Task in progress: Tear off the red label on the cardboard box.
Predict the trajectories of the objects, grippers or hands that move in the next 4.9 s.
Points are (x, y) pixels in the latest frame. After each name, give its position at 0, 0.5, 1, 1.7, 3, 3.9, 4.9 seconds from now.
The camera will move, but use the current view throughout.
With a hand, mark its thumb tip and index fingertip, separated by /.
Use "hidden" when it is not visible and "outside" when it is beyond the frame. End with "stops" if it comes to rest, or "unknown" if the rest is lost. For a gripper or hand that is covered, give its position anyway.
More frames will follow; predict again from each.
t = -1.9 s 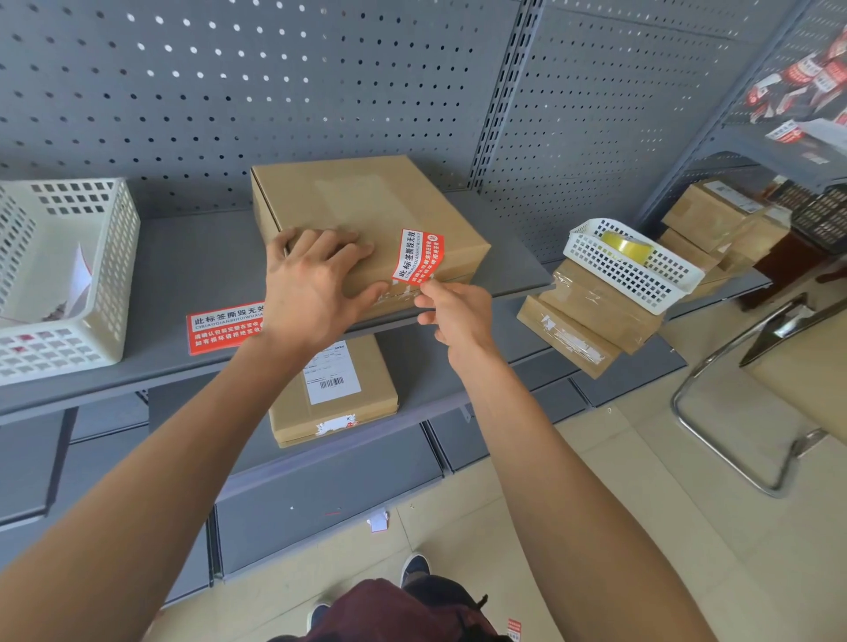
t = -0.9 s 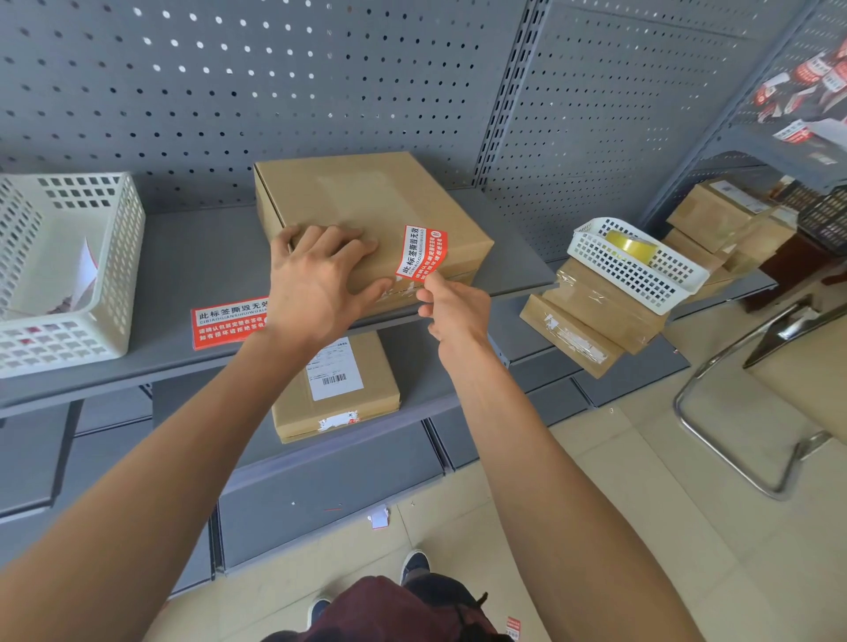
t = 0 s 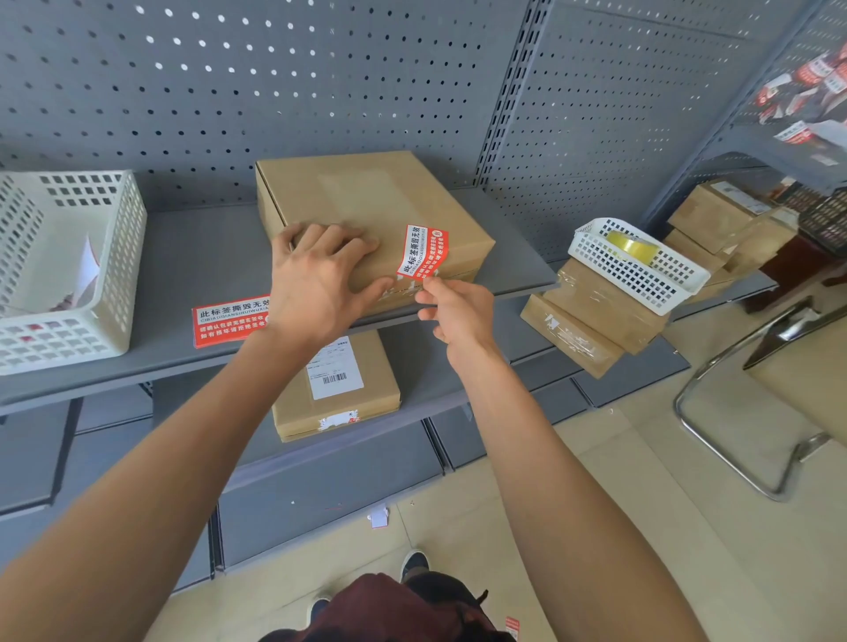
red and white seal label: (425, 252) (423, 253) (425, 253) (425, 251) (433, 205) (438, 197) (480, 199)
left hand: (386, 276)/(364, 243) (385, 277)/(364, 244) (386, 276)/(363, 244) (386, 276)/(363, 245) (383, 276)/(362, 243) (383, 275)/(362, 240) (333, 281)/(285, 229)
right hand: (426, 279)/(420, 287) (425, 282)/(419, 287) (432, 281)/(424, 281) (425, 259)/(425, 259) (449, 208)/(448, 218) (454, 195)/(451, 206) (496, 208)/(490, 209)

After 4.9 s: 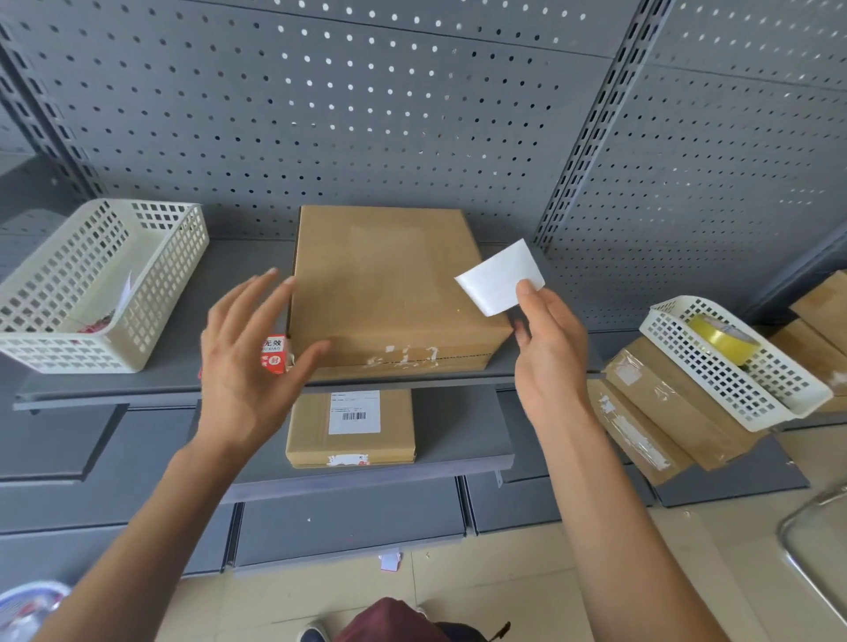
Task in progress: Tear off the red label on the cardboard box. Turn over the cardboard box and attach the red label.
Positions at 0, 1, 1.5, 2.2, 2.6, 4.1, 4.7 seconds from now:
large brown cardboard box: (393, 287) (417, 266) (409, 230) (412, 195) (405, 189) stops
red and white seal label: (500, 277) (535, 202) (548, 126) (394, 92) (387, 89) (399, 116) (407, 135)
left hand: (324, 341)/(289, 283) (315, 293)/(273, 232) (317, 204)/(282, 146) (313, 73)/(358, 161) (355, 114)/(364, 127) (352, 107)/(353, 139) (355, 129)/(358, 154)
right hand: (519, 288)/(508, 290) (562, 211)/(551, 211) (572, 137)/(569, 148) (437, 87)/(416, 104) (408, 82)/(395, 105) (441, 88)/(442, 131) (447, 112)/(447, 144)

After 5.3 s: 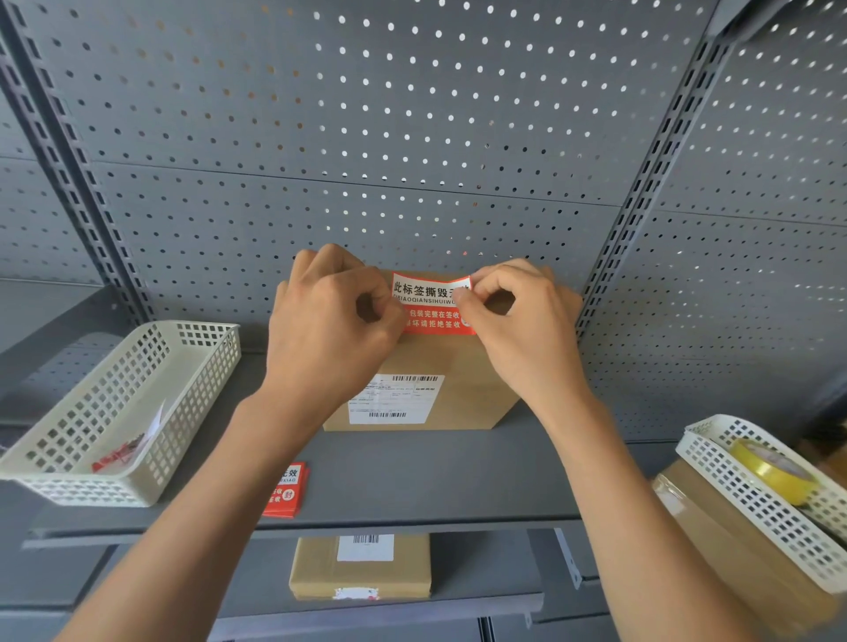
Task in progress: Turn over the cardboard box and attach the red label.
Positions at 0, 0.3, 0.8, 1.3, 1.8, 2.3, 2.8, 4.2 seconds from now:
red and white seal label: (431, 304) (432, 306) (433, 312) (430, 318) (432, 322) (434, 318) (434, 312) (435, 322)
left hand: (387, 300)/(387, 316) (390, 301)/(385, 320) (394, 305)/(404, 282) (390, 324)/(420, 293) (379, 326)/(405, 300) (378, 319)/(396, 290) (389, 313)/(406, 284) (401, 295)/(407, 287)
right hand: (458, 289)/(473, 312) (459, 294)/(476, 312) (463, 295)/(461, 290) (446, 317)/(442, 301) (460, 319)/(451, 301) (483, 314)/(471, 292) (473, 315)/(468, 284) (474, 289)/(473, 279)

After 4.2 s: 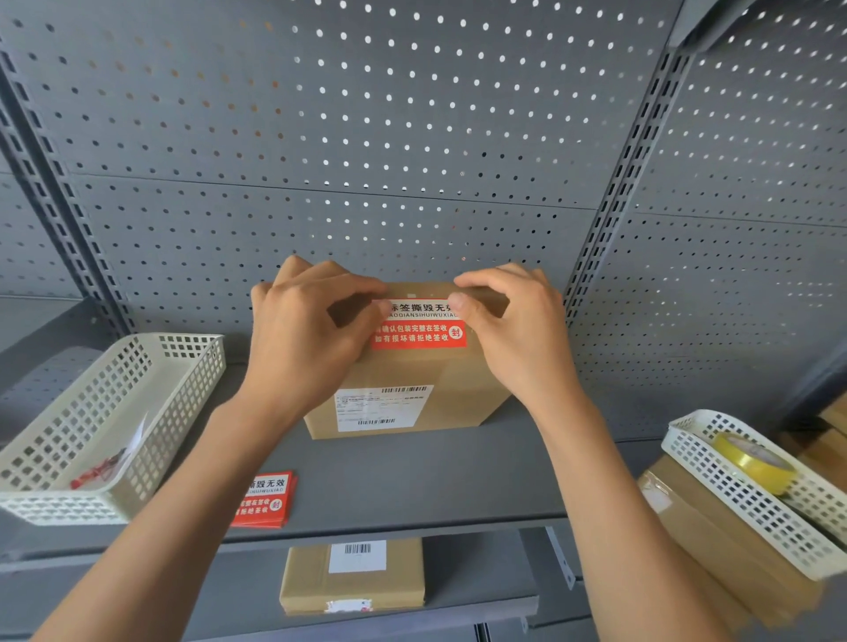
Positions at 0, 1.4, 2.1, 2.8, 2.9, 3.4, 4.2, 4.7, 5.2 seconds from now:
large brown cardboard box: (413, 360) (405, 364) (407, 366) (404, 374) (402, 358) (398, 341) stops
red and white seal label: (418, 324) (413, 361) (413, 358) (402, 387) (401, 365) (401, 347) stops
left hand: (383, 298)/(389, 290) (360, 304)/(365, 306) (378, 314)/(361, 294) (376, 366)/(364, 332) (371, 342)/(363, 312) (378, 345)/(370, 287) (384, 354)/(375, 275) (368, 330)/(375, 278) (395, 328)/(375, 283)
right hand: (456, 291)/(454, 281) (474, 312)/(452, 310) (445, 312)/(447, 307) (454, 377)/(446, 333) (457, 355)/(452, 317) (436, 347)/(445, 305) (429, 351)/(443, 290) (436, 331)/(446, 295) (400, 326)/(440, 304)

